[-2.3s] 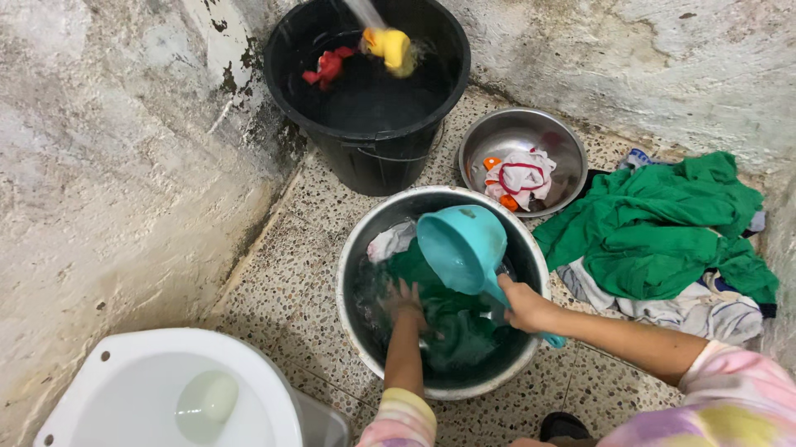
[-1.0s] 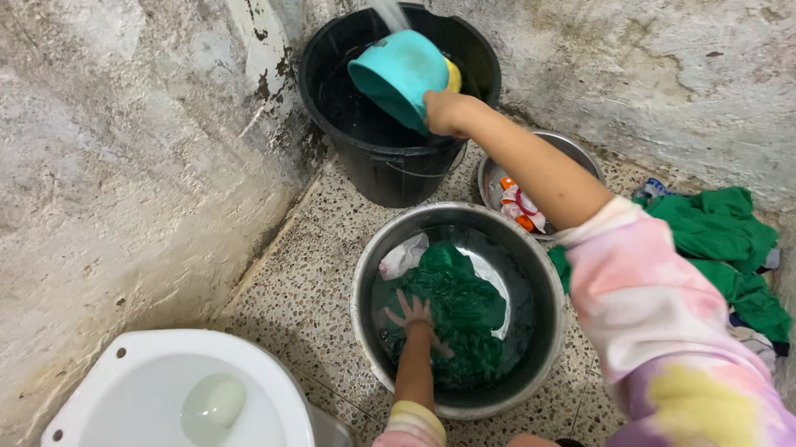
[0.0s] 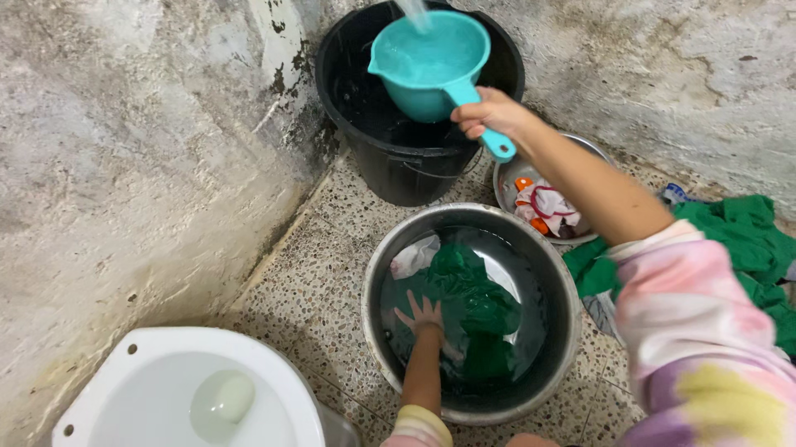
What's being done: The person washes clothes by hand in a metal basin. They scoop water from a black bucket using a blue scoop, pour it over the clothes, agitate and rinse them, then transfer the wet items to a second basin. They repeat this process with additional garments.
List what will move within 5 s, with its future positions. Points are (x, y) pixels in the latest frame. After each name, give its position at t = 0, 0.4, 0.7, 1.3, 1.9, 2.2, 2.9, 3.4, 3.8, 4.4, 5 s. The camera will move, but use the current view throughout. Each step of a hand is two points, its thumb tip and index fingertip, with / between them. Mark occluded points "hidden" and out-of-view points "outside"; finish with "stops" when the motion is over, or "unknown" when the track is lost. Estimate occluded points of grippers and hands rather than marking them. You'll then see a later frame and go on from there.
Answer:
turquoise plastic scoop: (433, 67) (519, 39) (551, 148) (507, 276) (517, 269) (507, 265) (497, 96) (438, 97) (441, 101) (477, 94) (477, 94)
soaked dark green garment: (468, 307) (468, 306) (467, 303) (466, 336) (468, 330) (465, 330) (463, 307) (465, 306) (468, 306) (466, 304) (462, 302)
large green shirt: (734, 242) (734, 242) (734, 242) (734, 242) (734, 242) (734, 242) (734, 242) (734, 242) (734, 242) (719, 266) (763, 283)
left hand: (448, 360)/(439, 300) (445, 355)/(438, 297) (454, 361)/(436, 299) (461, 365)/(436, 300) (458, 358)/(436, 292) (451, 354)/(437, 294) (448, 354)/(436, 294) (450, 354)/(437, 294) (456, 356)/(439, 295) (459, 358)/(435, 296) (457, 316)/(438, 289)
right hand: (455, 117)/(455, 99) (562, 110)/(558, 90) (621, 254)/(596, 220) (553, 343)/(536, 318) (558, 344)/(556, 321) (570, 335)/(556, 315) (531, 179)/(537, 144) (477, 146)/(487, 121) (480, 131)/(497, 97) (658, 256)/(691, 244) outside

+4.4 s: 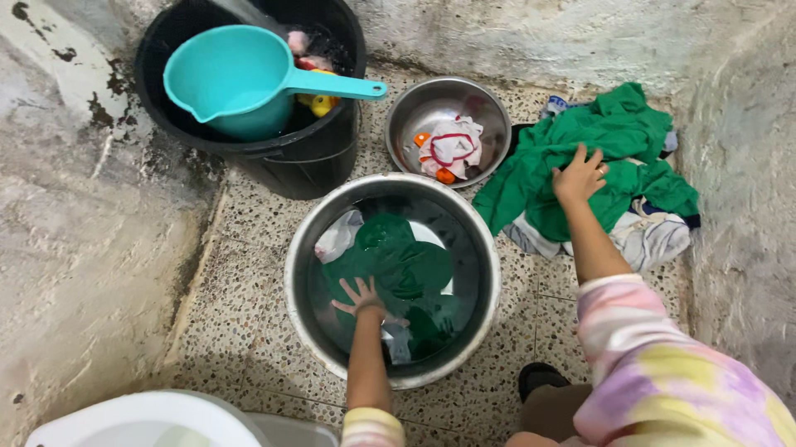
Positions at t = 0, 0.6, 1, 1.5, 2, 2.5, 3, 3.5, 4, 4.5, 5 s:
soaked dark green garment: (400, 273) (397, 273) (415, 331) (415, 331) (415, 331) (415, 331) (415, 331) hidden hidden hidden hidden
large green shirt: (578, 161) (587, 163) (492, 197) (380, 273) (378, 251) (369, 257) (370, 263) (322, 348) hidden hidden hidden
green garment: (665, 189) (665, 189) (665, 189) (665, 189) (665, 189) (596, 206) (561, 159) hidden (294, 382) (373, 261) (374, 251)
left hand: (407, 327)/(370, 276) (395, 288)/(372, 269) (425, 243)/(392, 186) (347, 275)/(339, 235) (351, 269)/(336, 249) (337, 271)/(323, 254) (333, 258)/(321, 239) (336, 250)/(309, 208) (326, 294)/(318, 260) (400, 265)/(385, 235) (401, 259)/(383, 236)
right hand: (554, 168)/(577, 147) (656, 110)/(650, 106) (572, 180)/(552, 196) (423, 190)/(420, 196) (511, 163)/(518, 151) (585, 172)/(592, 169) (621, 79)/(620, 68) (428, 121)/(426, 83) (400, 189)/(398, 169) (425, 272)/(407, 239) (422, 259)/(416, 241)

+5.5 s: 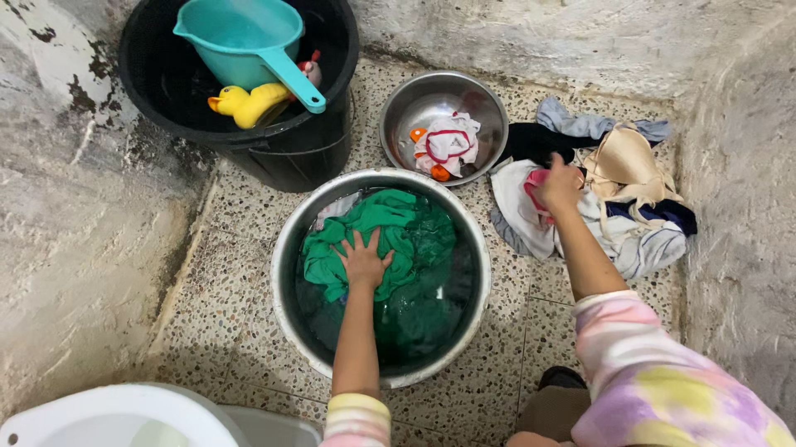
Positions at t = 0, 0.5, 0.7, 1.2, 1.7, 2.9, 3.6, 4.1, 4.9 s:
green garment: (371, 246) (370, 249) (369, 249) (356, 282) stops
pink bra: (539, 190) (587, 135) (578, 114) (403, 190) (366, 216) (374, 231) (388, 255) stops
white and grey clothes bunch: (520, 211) (520, 211) (520, 211) (520, 211) (520, 211) (584, 113) (391, 175) (402, 214) (384, 218)
left hand: (393, 254)/(377, 228) (394, 253)/(378, 224) (395, 251)/(379, 223) (337, 210)/(330, 196) (423, 217)/(408, 176) (421, 227)/(405, 195) (276, 208)/(295, 186) (372, 241)/(337, 189) (396, 245)/(379, 221)
right hand: (537, 182)/(548, 155) (611, 124)/(615, 125) (633, 87)/(636, 76) (465, 118)/(464, 103) (452, 187)/(446, 181) (617, 91)/(646, 66) (469, 126)/(467, 109) (465, 211)/(452, 187) (394, 244)/(389, 214)

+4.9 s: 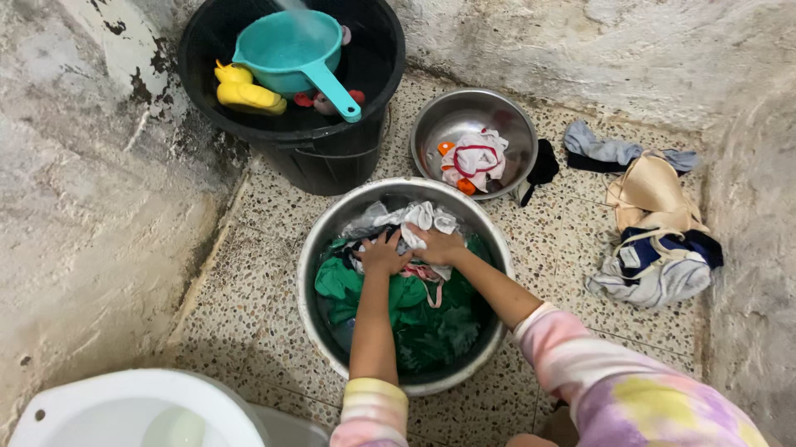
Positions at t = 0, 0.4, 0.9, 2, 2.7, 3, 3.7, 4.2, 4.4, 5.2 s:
white and grey clothes bunch: (404, 227) (406, 226) (412, 229) (383, 227) stops
small black garment: (542, 166) (542, 166) (540, 147) (447, 232) (360, 240) stops
blue-grey underwear with black waistband: (612, 151) (612, 151) (612, 151) (612, 151) (602, 149) (601, 150) (603, 87) (436, 226) (421, 236) (425, 237)
left hand: (414, 255)/(397, 231) (411, 251)/(394, 228) (407, 248)/(389, 226) (423, 252)/(427, 213) (441, 272)/(450, 241) (440, 279)/(448, 247) (448, 270)/(458, 244) (402, 208)/(390, 189) (455, 247)/(449, 217) (454, 284)/(455, 253)
right hand: (412, 254)/(408, 224) (411, 255)/(409, 223) (539, 157)/(540, 156) (452, 264)/(442, 239) (545, 173)/(558, 155) (541, 181)/(553, 156) (572, 126)/(628, 88) (473, 233)/(467, 203) (485, 222)/(486, 206) (627, 236)/(638, 219)

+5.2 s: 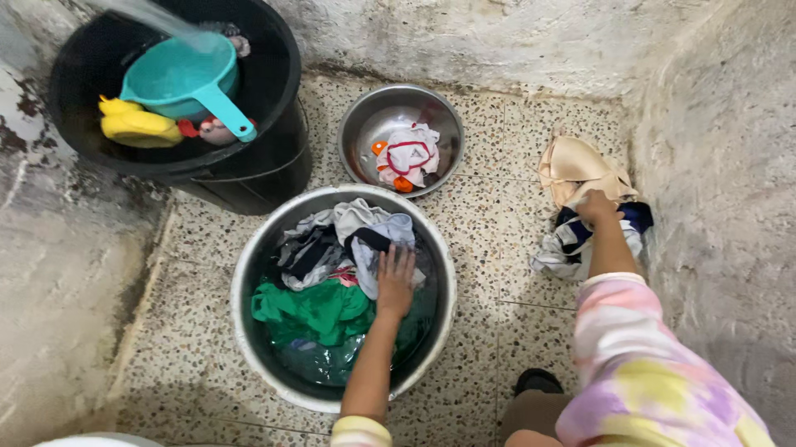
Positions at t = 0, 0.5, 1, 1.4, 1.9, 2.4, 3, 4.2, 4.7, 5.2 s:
blue-grey underwear with black waistband: (377, 240) (376, 247) (378, 245) (359, 252) stops
beige padded bra: (582, 171) (578, 168) (580, 142) (506, 115) (401, 246) (395, 241) (401, 247) (402, 241) stops
light grey underwear: (562, 255) (562, 255) (562, 255) (562, 255) (562, 255) (562, 255) (562, 255) (411, 229) (402, 226) (409, 280)
left hand: (415, 280)/(411, 250) (415, 281)/(410, 252) (411, 276)/(411, 254) (380, 216)/(373, 201) (395, 262)/(384, 245) (400, 273)/(391, 244) (405, 272)/(385, 242) (411, 211)/(417, 201) (351, 238)/(345, 217) (408, 282)/(397, 240)
right hand: (572, 205)/(581, 187) (566, 203)/(569, 188) (611, 122)/(631, 109) (558, 98)/(555, 77) (411, 273)/(398, 245) (397, 292)/(391, 254) (519, 189)/(519, 173) (439, 255)/(433, 200) (473, 195)/(461, 169) (448, 239)/(431, 203)

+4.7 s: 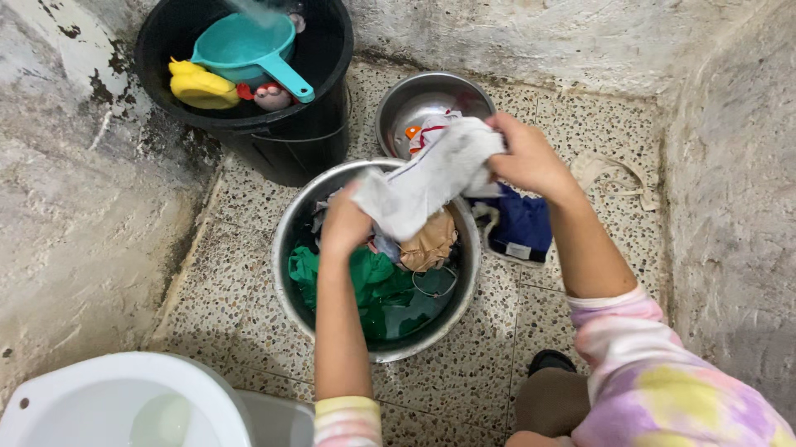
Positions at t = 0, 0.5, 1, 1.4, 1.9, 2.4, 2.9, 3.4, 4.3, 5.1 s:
light grey underwear: (427, 176) (426, 243) (418, 260) (423, 257) (397, 266) stops
navy blue underwear: (517, 223) (517, 223) (500, 215) (514, 161) (419, 216) (422, 257) (425, 258) (430, 255) (429, 263) (429, 263)
thin cream strappy bra: (606, 174) (606, 174) (606, 174) (606, 174) (606, 174) (606, 174) (606, 174) (572, 171) (545, 181) (350, 226)
left hand: (377, 193)/(373, 174) (424, 248)/(418, 209) (432, 279)/(434, 263) (427, 265)/(430, 263) (385, 200)/(382, 180) (428, 271)/(424, 246) (417, 264)/(422, 237) (422, 260)/(420, 249) (372, 227)/(383, 216) (381, 200)/(369, 178)
right hand: (494, 161)/(485, 137) (466, 211)/(453, 177) (498, 209)/(499, 201) (534, 127)/(534, 119) (458, 184)/(461, 169) (439, 293)/(429, 236) (434, 247)/(427, 225) (517, 217)/(530, 202) (598, 123)/(580, 128) (408, 200)/(399, 172)

